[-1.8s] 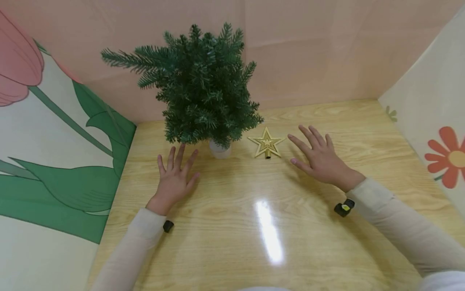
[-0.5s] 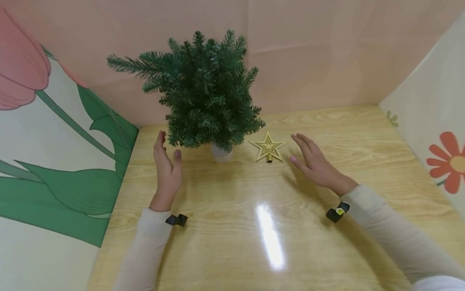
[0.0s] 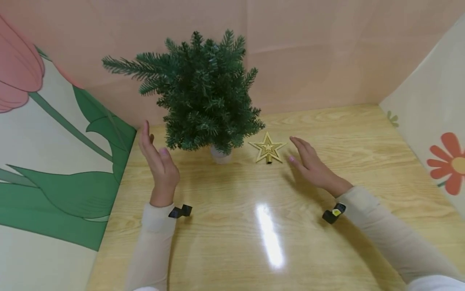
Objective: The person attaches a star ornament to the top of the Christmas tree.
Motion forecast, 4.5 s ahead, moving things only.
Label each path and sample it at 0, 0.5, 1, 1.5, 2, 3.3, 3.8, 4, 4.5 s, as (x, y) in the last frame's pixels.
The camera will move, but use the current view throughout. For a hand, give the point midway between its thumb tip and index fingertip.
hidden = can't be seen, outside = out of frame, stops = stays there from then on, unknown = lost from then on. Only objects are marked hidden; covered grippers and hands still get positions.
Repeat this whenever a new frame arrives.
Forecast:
gold star tree topper: (267, 149) (267, 149) (267, 149) (267, 149) (267, 149) (268, 146) (268, 145) (269, 144) (274, 137)
left hand: (162, 135) (168, 132) (174, 132) (175, 128) stops
right hand: (300, 148) (299, 148) (300, 148) (301, 148) (301, 151) (290, 150) (288, 148) (289, 148) (293, 145)

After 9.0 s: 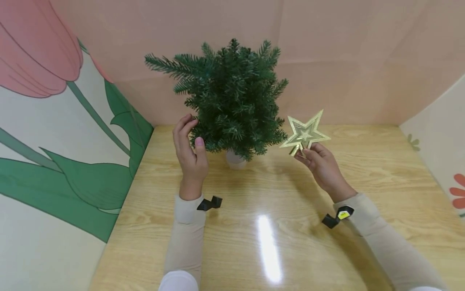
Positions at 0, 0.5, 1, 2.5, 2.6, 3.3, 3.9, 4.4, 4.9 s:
gold star tree topper: (305, 133) (305, 135) (302, 136) (310, 125) (310, 124) (318, 114) (319, 110) (319, 107) (321, 101)
right hand: (312, 151) (311, 149) (312, 155) (318, 143) (318, 142) (321, 132) (321, 127) (321, 121) (322, 115)

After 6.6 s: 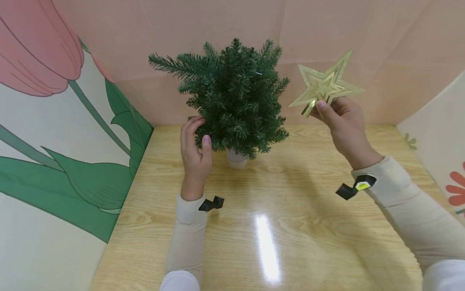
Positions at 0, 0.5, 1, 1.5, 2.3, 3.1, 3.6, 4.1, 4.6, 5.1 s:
gold star tree topper: (324, 86) (325, 78) (329, 74) (327, 69) (328, 50) (326, 48) (323, 41) (324, 35) (321, 28) (310, 23)
right hand: (326, 103) (326, 96) (330, 89) (330, 81) (331, 64) (326, 67) (323, 61) (324, 57) (321, 51) (314, 42)

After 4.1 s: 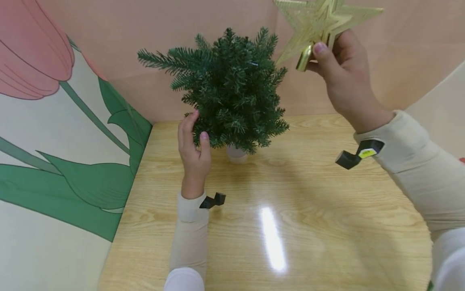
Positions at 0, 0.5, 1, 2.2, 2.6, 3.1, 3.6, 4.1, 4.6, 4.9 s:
gold star tree topper: (322, 19) (318, 11) (306, 7) (286, 5) (279, 5) (271, 5) (268, 5) (267, 7) (264, 8) (261, 12)
right hand: (322, 43) (320, 36) (311, 27) (293, 17) (286, 22) (278, 22) (274, 24) (271, 26) (268, 27) (267, 29)

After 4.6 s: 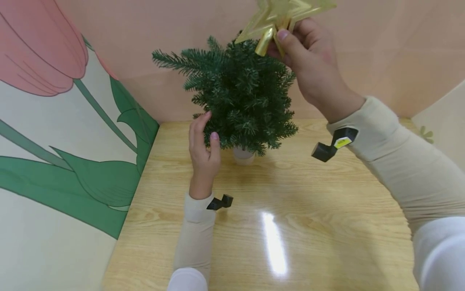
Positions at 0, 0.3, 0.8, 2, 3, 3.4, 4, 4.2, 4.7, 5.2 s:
gold star tree topper: (280, 11) (277, 14) (275, 17) (268, 16) (258, 18) (256, 18) (254, 18) (254, 18) (252, 22) (253, 25)
right hand: (284, 30) (282, 32) (279, 35) (273, 41) (269, 42) (268, 40) (266, 42) (266, 43) (265, 45) (267, 49)

